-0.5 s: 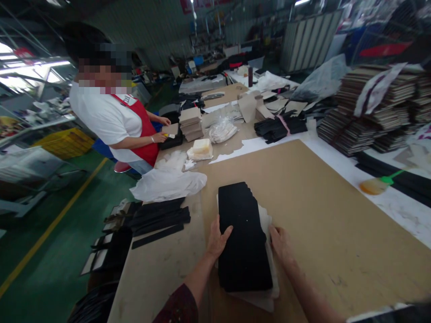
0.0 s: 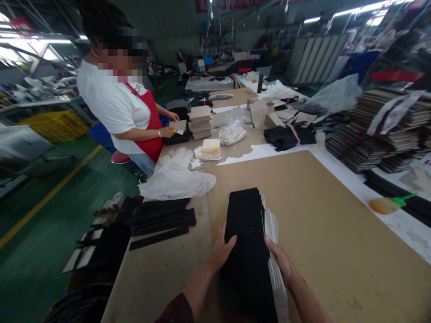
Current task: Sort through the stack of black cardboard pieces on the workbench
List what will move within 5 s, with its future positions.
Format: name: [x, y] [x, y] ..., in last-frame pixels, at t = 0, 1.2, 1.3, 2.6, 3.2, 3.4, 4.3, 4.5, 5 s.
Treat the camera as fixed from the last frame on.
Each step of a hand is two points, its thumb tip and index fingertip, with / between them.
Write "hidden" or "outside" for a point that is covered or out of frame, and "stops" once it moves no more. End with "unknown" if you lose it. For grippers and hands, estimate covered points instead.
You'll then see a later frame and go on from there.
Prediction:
stack of black and grey cardboard pieces: [251, 256] [268, 255] [262, 254] [261, 255] [265, 259] stops
left hand: [234, 234]/[226, 220] [283, 267]/[250, 233] [278, 264]/[249, 232] stops
right hand: [264, 236]/[252, 240] [274, 226]/[260, 224] [275, 224]/[259, 223] [271, 248]/[263, 229] [277, 249]/[266, 238] [270, 249]/[266, 237] [277, 246]/[267, 244] [270, 248]/[266, 239] [269, 249]/[265, 240]

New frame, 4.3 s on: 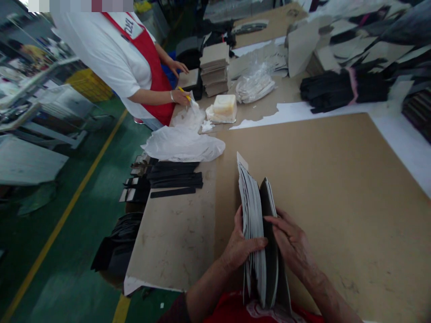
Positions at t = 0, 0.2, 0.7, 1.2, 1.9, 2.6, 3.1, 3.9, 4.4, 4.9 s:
left hand: [266, 241]/[246, 206] [267, 241]/[246, 206] [267, 241]/[245, 206] [265, 241]/[245, 205] [259, 231]/[244, 206] [259, 232]/[244, 205] [258, 232]/[245, 204] [261, 237]/[246, 205] [264, 238]/[245, 204] [264, 241]/[245, 204]
right hand: [273, 226]/[263, 220] [264, 227]/[262, 216] [263, 226]/[262, 216] [266, 226]/[262, 213] [269, 226]/[260, 220] [263, 225]/[262, 219] [269, 228]/[260, 220] [262, 225]/[262, 216] [266, 227]/[259, 220] [260, 226]/[261, 219]

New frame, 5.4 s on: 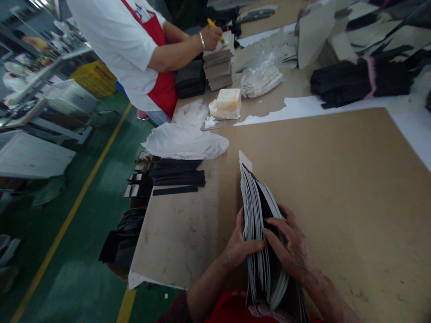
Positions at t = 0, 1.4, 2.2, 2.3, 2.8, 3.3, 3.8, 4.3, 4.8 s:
left hand: [265, 246]/[249, 206] [266, 246]/[249, 207] [266, 246]/[248, 208] [266, 246]/[248, 207] [265, 246]/[248, 207] [261, 243]/[248, 207] [256, 240]/[247, 208] stops

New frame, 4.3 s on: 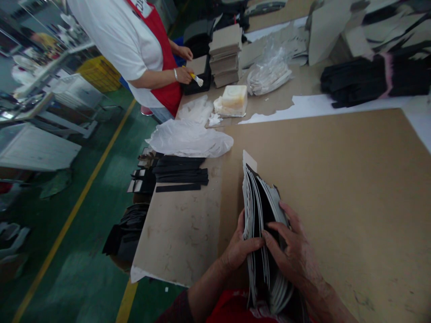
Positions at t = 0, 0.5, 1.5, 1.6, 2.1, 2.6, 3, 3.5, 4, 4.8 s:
left hand: [264, 244]/[252, 209] [264, 243]/[252, 210] [265, 242]/[252, 210] [265, 242]/[252, 210] [267, 241]/[251, 209] [268, 244]/[252, 209] [261, 239]/[253, 209] [257, 236]/[253, 210] stops
right hand: [266, 233]/[267, 229] [267, 233]/[266, 228] [270, 231]/[268, 218] [273, 231]/[268, 214] [261, 228]/[268, 225] [275, 229]/[265, 220] [263, 227]/[263, 222] [264, 227]/[264, 220] stops

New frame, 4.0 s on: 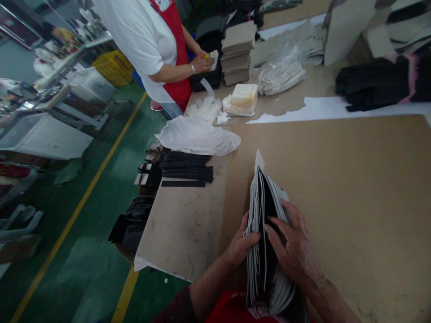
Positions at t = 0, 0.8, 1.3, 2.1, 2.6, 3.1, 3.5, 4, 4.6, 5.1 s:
left hand: [259, 236]/[257, 211] [258, 235]/[257, 211] [260, 237]/[258, 212] [259, 236]/[257, 211] [260, 236]/[256, 210] [262, 235]/[255, 210] [261, 234]/[256, 210] [261, 236]/[255, 209] [264, 237]/[255, 210] [268, 245]/[256, 208]

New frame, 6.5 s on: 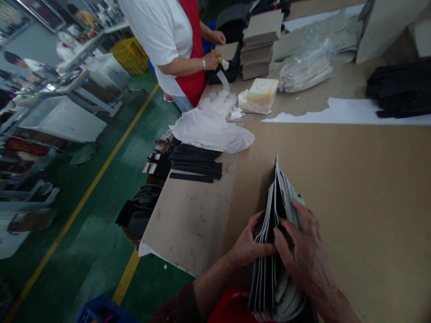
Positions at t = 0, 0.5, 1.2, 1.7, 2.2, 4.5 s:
stack of black and grey cardboard pieces: [280, 240] [282, 241] [281, 241] [280, 241] [283, 242] [317, 205]
left hand: [280, 253]/[266, 213] [278, 250]/[266, 213] [278, 254]/[265, 212] [280, 259]/[265, 213] [288, 271]/[270, 218] unknown
right hand: [276, 231]/[278, 221] [273, 235]/[278, 225] [268, 234]/[276, 225] [273, 235]/[275, 226] [278, 235]/[278, 228] unknown

